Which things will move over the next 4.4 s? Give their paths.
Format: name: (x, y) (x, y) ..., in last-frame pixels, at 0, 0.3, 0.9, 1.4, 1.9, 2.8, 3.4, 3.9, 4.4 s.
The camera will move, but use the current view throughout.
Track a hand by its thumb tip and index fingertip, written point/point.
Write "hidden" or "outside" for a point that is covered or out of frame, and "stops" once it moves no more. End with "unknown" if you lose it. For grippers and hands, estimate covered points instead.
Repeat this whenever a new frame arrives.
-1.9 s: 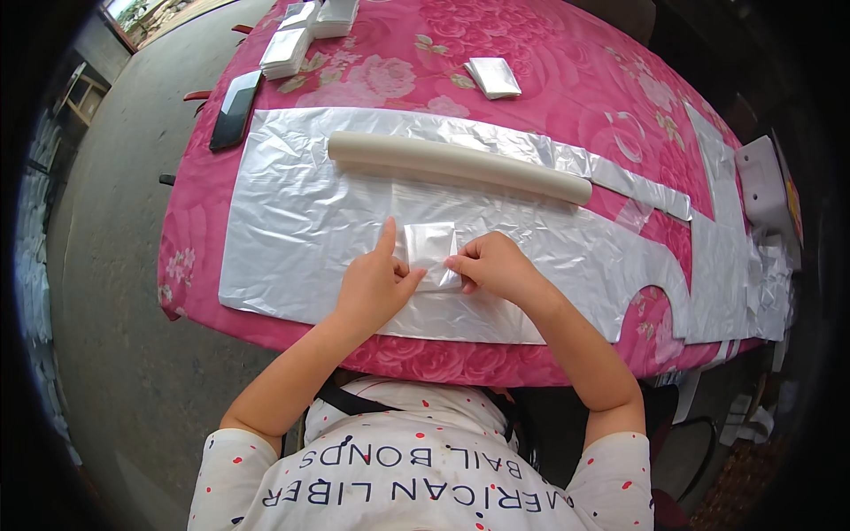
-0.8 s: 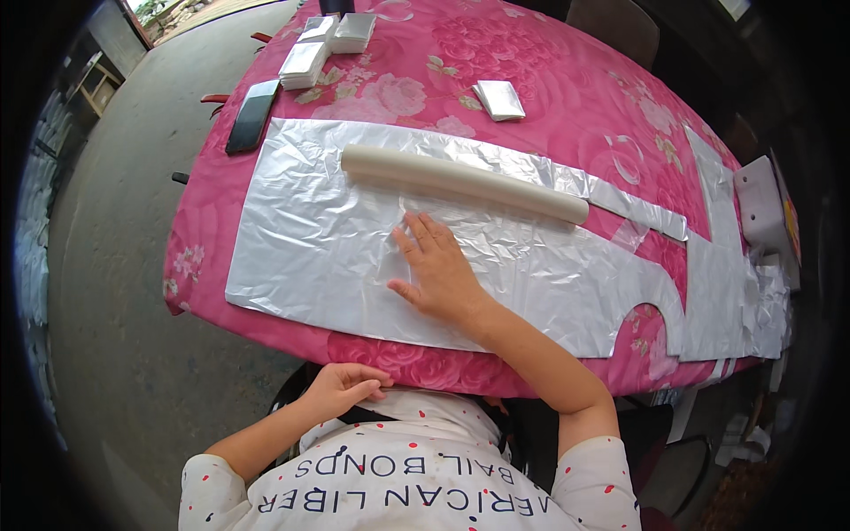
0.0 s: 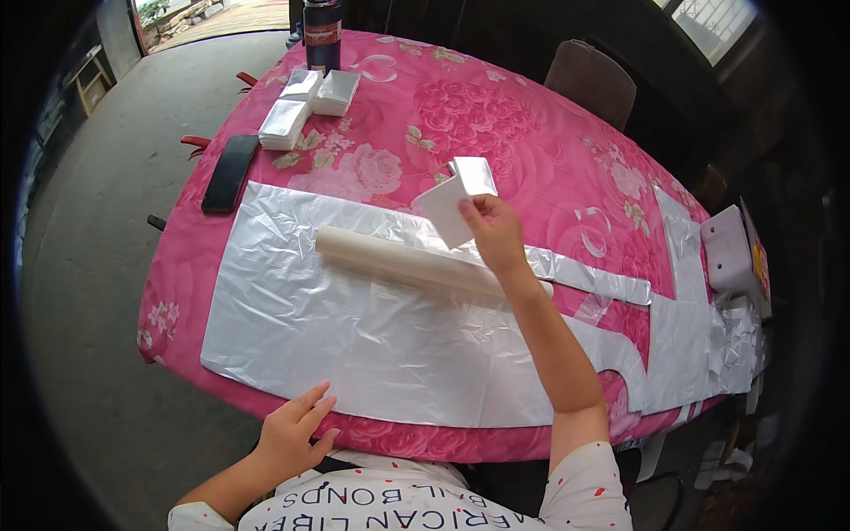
white tube: (432, 267) (432, 267) (426, 331) (491, 364) (489, 364) (484, 364) (480, 366) (493, 372) (493, 372)
folded plastic packet: (446, 212) (483, 178) (489, 181) stops
thin translucent plastic apron: (385, 319) (385, 319) (385, 319) (385, 319) (385, 319) (385, 319) (482, 348) (440, 326) (431, 323)
left hand: (337, 433)/(334, 403) (334, 434)/(331, 403) (423, 419)/(425, 358) (488, 416)/(497, 353) unknown
right hand: (461, 210)/(462, 209) (481, 179)/(498, 167) (473, 383)/(477, 358) (550, 365)/(566, 337) (570, 334)/(574, 324) (608, 364)/(620, 349) (620, 381)/(625, 382) (474, 431)/(494, 405) (469, 387)/(507, 346)

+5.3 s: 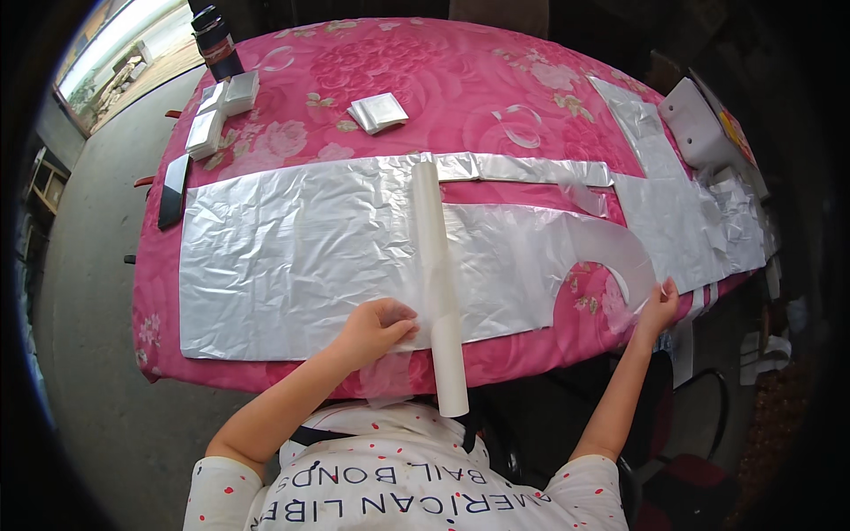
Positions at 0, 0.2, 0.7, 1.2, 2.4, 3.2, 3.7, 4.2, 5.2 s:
white tube: (438, 287) (438, 287) (435, 288) (440, 290) (438, 290) (438, 290) (438, 290) (438, 286) (284, 303)
thin translucent plastic apron: (385, 263) (382, 264) (332, 266) (332, 262) (334, 255) (316, 258) (298, 258) (308, 258) (258, 278)
left hand: (410, 324)/(413, 318) (401, 325)/(406, 320) (224, 298)/(226, 281) (420, 293)/(417, 251) (416, 296)/(412, 252) (430, 295)/(425, 252) (406, 272)/(404, 228) (390, 173)/(410, 191) (231, 375)/(236, 358)
right hand: (653, 280)/(661, 273) (582, 318)/(589, 309) (433, 389)/(462, 372) (438, 394)/(462, 377) (595, 162)/(589, 149) (206, 304)/(205, 289) (312, 318)/(299, 279) (451, 303)/(444, 272) (306, 326)/(274, 287)

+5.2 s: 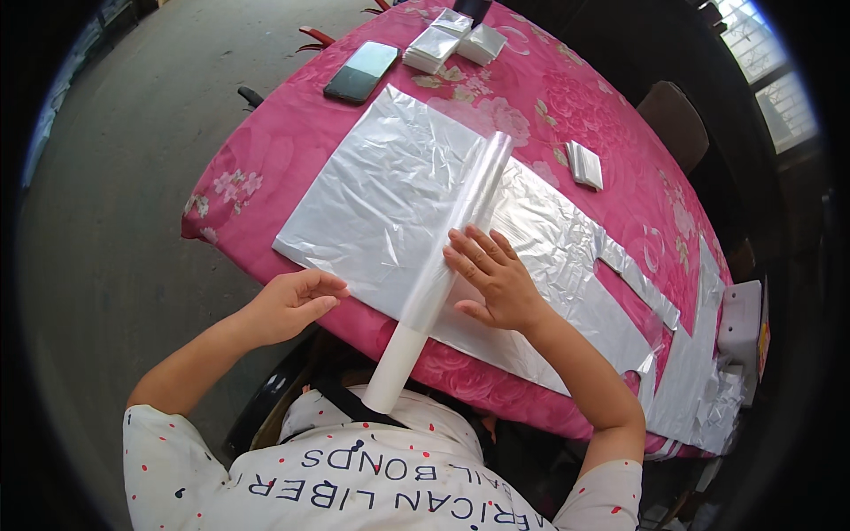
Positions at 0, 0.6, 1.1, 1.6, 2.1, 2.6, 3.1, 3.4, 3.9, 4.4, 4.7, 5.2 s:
white tube: (440, 269) (349, 214) (456, 249) (487, 244) (473, 249) (524, 282) (443, 300) (408, 342) (404, 354) (398, 370) (399, 387) (542, 229)
thin translucent plastic apron: (405, 219) (354, 167) (487, 206) (516, 209) (502, 213) (555, 252) (478, 269) (438, 315) (436, 332) (517, 305) (557, 304) (504, 273)
left hand: (330, 301)/(343, 285) (321, 338)/(305, 287) (351, 378)/(423, 367) (436, 374)/(432, 355) (434, 378)/(429, 355) (439, 397)/(464, 400) (413, 338)/(411, 348) (376, 387)/(375, 388) (369, 395)/(375, 399) (351, 408)/(354, 396) (341, 413)/(349, 396) (470, 346)/(501, 320)
right hand: (450, 304)/(443, 249) (318, 201)/(329, 161) (482, 240)/(416, 200) (483, 284)/(476, 283) (461, 314)/(466, 321) (478, 359)/(443, 318) (440, 361)/(452, 318) (525, 299)/(527, 282) (512, 279)/(507, 288) (595, 270)/(592, 272) (626, 277)/(623, 279) (561, 225)/(557, 226)

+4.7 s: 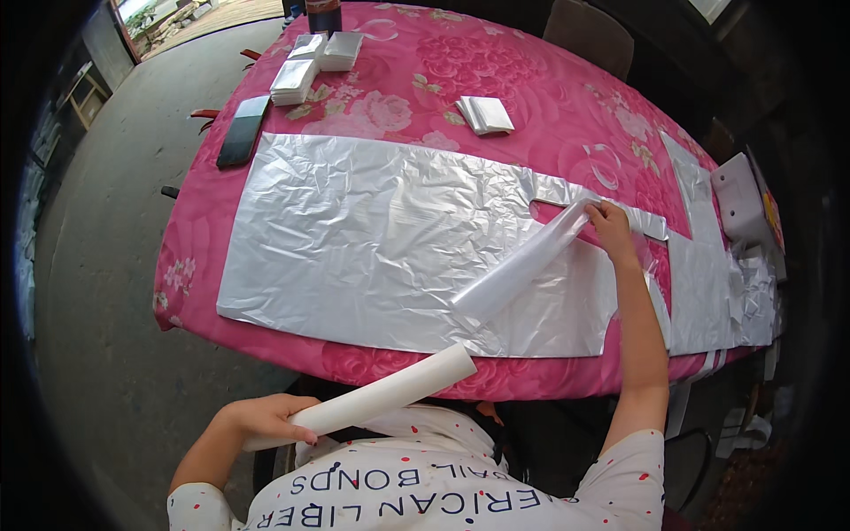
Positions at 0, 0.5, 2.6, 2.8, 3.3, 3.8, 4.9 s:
white tube: (361, 402) (453, 199) stops
thin translucent plastic apron: (522, 263) (441, 257) (438, 309) (438, 307) (441, 315) (446, 267) (446, 308)
left hand: (319, 439)/(330, 422) (416, 342)/(432, 307) (411, 394)/(439, 372) (409, 396)/(437, 374) (430, 357)/(437, 300) (449, 343)/(442, 285) (420, 337)/(441, 316)
right hand: (583, 207)/(582, 211) (478, 185)/(479, 188) (464, 288)/(446, 266) (466, 336)/(439, 314) (463, 326)/(451, 308) (458, 285)/(462, 294) (470, 315)/(452, 302)

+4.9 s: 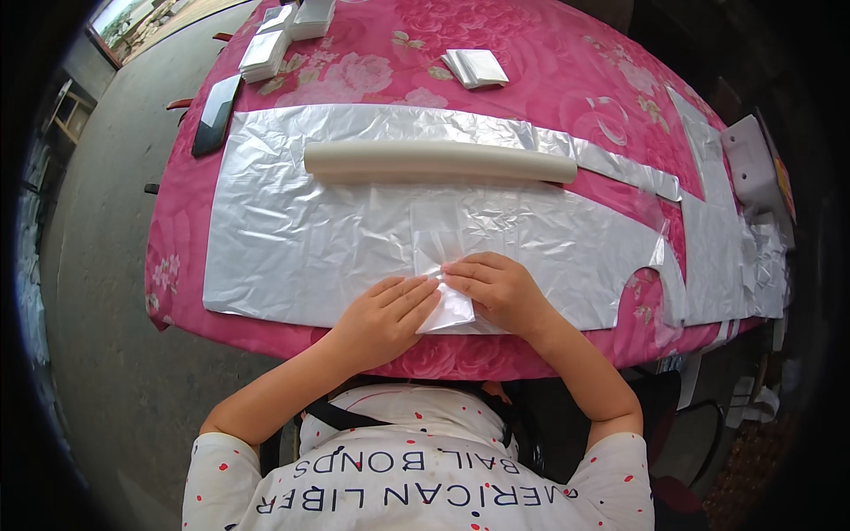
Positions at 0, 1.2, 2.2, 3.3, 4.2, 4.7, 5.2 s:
white tube: (441, 161) (441, 161) (441, 161) (441, 161) (448, 239) (497, 256) (502, 261)
thin translucent plastic apron: (442, 281) (442, 253) (419, 225) (482, 65) (505, 68) stops
thin translucent plastic apron: (390, 223) (390, 223) (390, 223) (390, 223) (390, 223) (390, 223) (468, 227)
left hand: (416, 315)/(437, 292) (454, 279)/(440, 222) (369, 381)/(383, 366) (346, 396)/(354, 370) (461, 316)/(457, 244) (508, 341)/(515, 276) (515, 347)/(528, 284)
right hand: (469, 287)/(448, 275) (453, 249)/(462, 264) (389, 265)/(392, 214) (501, 67)/(504, 75) (497, 314)/(497, 274) (652, 258)/(657, 245) (650, 265)/(659, 274)

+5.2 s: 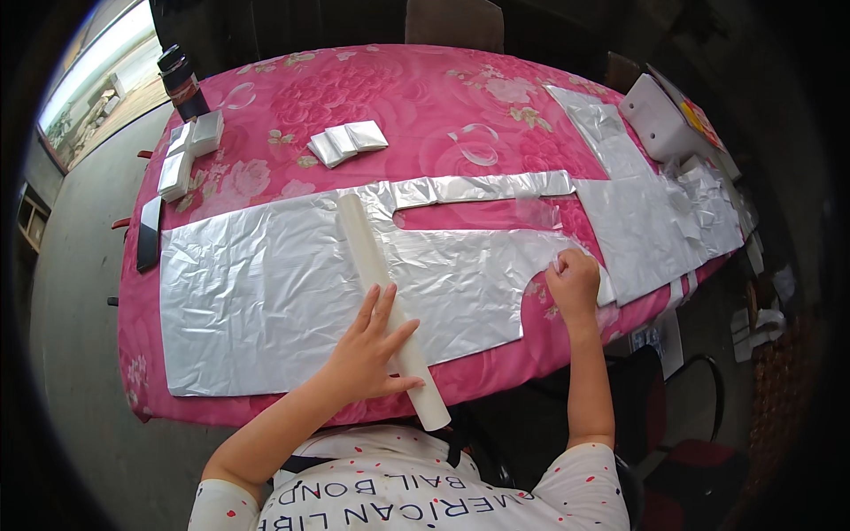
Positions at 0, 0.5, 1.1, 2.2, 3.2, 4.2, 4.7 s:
thin translucent plastic apron: (352, 289) (345, 292) (330, 297) (296, 293) (293, 297) stops
left hand: (421, 382)/(416, 325) (370, 322)/(377, 325) (313, 331)/(321, 337) (380, 320)/(375, 280) (381, 322)/(369, 284) (384, 322)/(378, 282) (326, 203)/(355, 212)
right hand: (550, 266)/(561, 271) (407, 340)/(409, 314) (556, 282)/(567, 270) (408, 411)/(424, 407) (441, 173)/(430, 169) (188, 389)/(166, 342) (413, 304)/(406, 272)

